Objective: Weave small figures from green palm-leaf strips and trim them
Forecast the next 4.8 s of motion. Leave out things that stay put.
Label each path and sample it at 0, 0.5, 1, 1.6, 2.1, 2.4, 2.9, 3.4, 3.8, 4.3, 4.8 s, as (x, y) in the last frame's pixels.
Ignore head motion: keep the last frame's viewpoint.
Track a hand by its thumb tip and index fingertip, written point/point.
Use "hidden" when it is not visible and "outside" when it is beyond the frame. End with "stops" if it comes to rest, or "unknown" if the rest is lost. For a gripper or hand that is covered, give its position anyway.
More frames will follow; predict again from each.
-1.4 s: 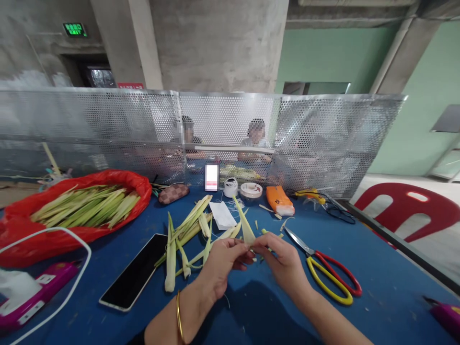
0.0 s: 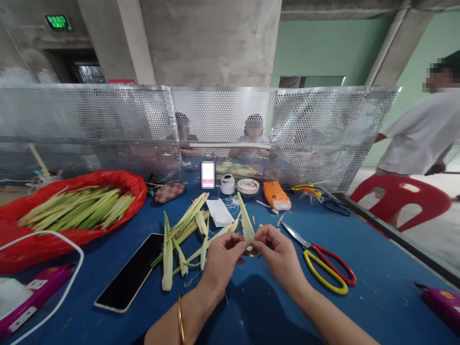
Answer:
pale green leaf strip: (247, 226) (244, 228) (239, 230) (242, 232) (241, 228) (243, 228) (240, 231) (242, 229) (240, 232) (246, 233) (241, 236)
left hand: (249, 242)/(248, 246) (246, 239)/(241, 245) (251, 242)/(250, 242) (252, 246)/(253, 242) (248, 243)/(251, 244) (247, 244)/(251, 244) (251, 246)/(252, 245) (252, 243)/(254, 243) (250, 246)/(253, 246) (255, 246)/(260, 250) (253, 244)/(256, 249)
right hand: (252, 239)/(258, 242) (251, 247)/(246, 251) (254, 241)/(254, 250) (256, 240)/(259, 245) (255, 243)/(254, 250) (256, 242)/(258, 247) (256, 243)/(255, 244) (254, 242)/(257, 247) (254, 244)/(254, 248) (255, 241)/(260, 248) (256, 239)/(254, 240)

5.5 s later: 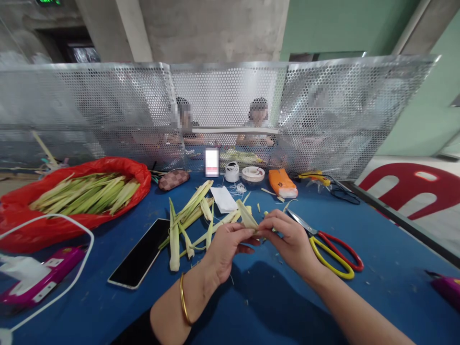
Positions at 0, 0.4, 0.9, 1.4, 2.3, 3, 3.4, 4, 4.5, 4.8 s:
left hand: (257, 231)/(261, 232) (257, 229)/(264, 235) (257, 236)/(262, 244) (255, 233)/(257, 243) (258, 227)/(259, 229) stops
right hand: (260, 229)/(259, 233) (260, 225)/(265, 232) (257, 228)/(262, 231) (267, 225)/(267, 223) (259, 228)/(262, 233) (260, 225)/(265, 228) (258, 228)/(258, 233) (260, 226)/(264, 230) (259, 228)/(259, 232) (257, 227)/(260, 234)

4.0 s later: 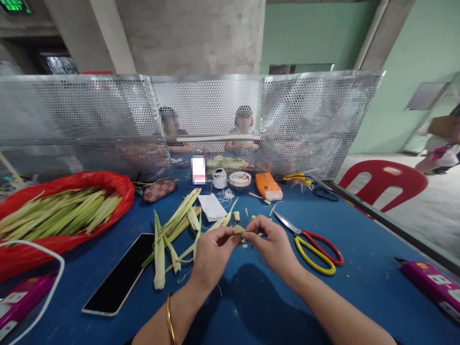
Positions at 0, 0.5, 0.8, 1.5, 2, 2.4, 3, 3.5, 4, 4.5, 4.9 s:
right hand: (245, 233)/(249, 236) (244, 235)/(245, 239) (243, 234)/(246, 240) (244, 232)/(248, 227) (242, 232)/(243, 237) (241, 234)/(245, 234) (243, 233)/(244, 236) (242, 235)/(246, 240) (245, 229)/(248, 235) (239, 237)/(242, 240) (250, 232)/(254, 235)

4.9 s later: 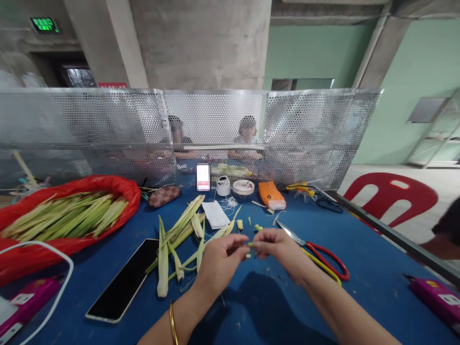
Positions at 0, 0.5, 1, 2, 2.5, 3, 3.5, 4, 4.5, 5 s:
pale green leaf strip: (250, 244) (287, 209) (285, 211) hidden hidden hidden hidden hidden hidden hidden
cross-shaped woven leaf figure: (259, 229) (259, 229) (270, 230) (243, 249) (243, 248) (241, 247) (240, 249) (247, 259) (242, 254) (250, 260)
left hand: (245, 246)/(247, 238) (257, 241)/(260, 237) (270, 235)/(269, 228) (251, 256)/(246, 245) (251, 254)/(248, 248) (246, 252)/(243, 250) (247, 251)/(244, 249) (251, 256)/(248, 258) (252, 255)/(248, 253) (249, 253)/(243, 252)
right hand: (255, 241)/(258, 245) (287, 208)/(290, 213) (285, 207)/(285, 214) (251, 244)/(251, 250) (250, 245)/(251, 252) (250, 251)/(247, 257) (250, 253)/(246, 259) (244, 253)/(245, 254) (251, 248)/(250, 253) (248, 247)/(252, 255)

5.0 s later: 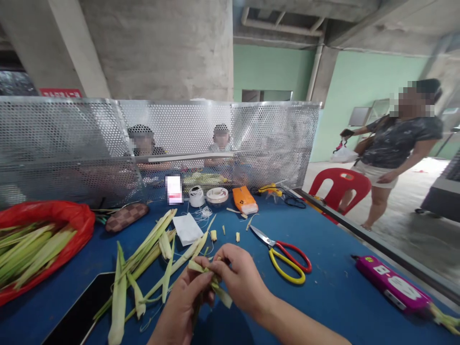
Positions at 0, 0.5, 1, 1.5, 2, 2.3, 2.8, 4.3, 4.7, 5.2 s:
cross-shaped woven leaf figure: (211, 280) (210, 285) (212, 283) (209, 287) (103, 286) (107, 288) (156, 273) outside outside outside
red and yellow scissors: (280, 252) (280, 252) (280, 252) (280, 252) (280, 252) (280, 252) (280, 252) hidden outside (235, 337)
thin white thread: hidden hidden hidden (131, 333) (131, 333) (157, 301) (141, 273) outside outside outside
left hand: (213, 270)/(209, 270) (211, 268)/(211, 270) (212, 273)/(213, 276) (205, 273)/(209, 278) (104, 277)/(107, 278) (107, 278)/(110, 278) (154, 264)/(165, 255) outside outside outside
right hand: (215, 263)/(218, 272) (210, 263)/(215, 275) (214, 263)/(218, 276) (217, 265)/(217, 271) (194, 274)/(193, 277) (177, 261)/(177, 262) (196, 235)/(207, 239) unknown

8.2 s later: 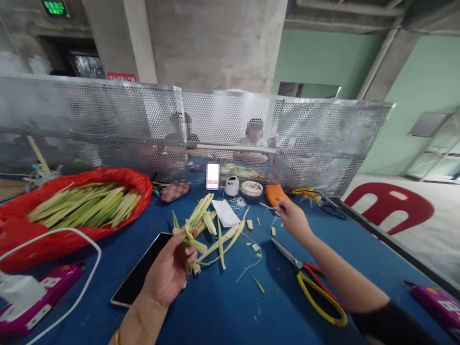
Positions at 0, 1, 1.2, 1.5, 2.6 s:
cross-shaped woven leaf figure: (190, 240) (244, 265) (254, 262) (247, 253) (254, 261)
thin tan binding strip: (269, 207) (268, 236) (267, 243) (267, 259) (254, 254)
left hand: (189, 236)/(188, 233) (246, 254)/(249, 257) (254, 250)/(257, 255) (251, 244)/(252, 249) (259, 251)/(254, 257)
right hand: (276, 209)/(274, 214) (247, 261)/(236, 245) (254, 255)/(251, 266) (265, 245)/(265, 249) (259, 252)/(257, 255)

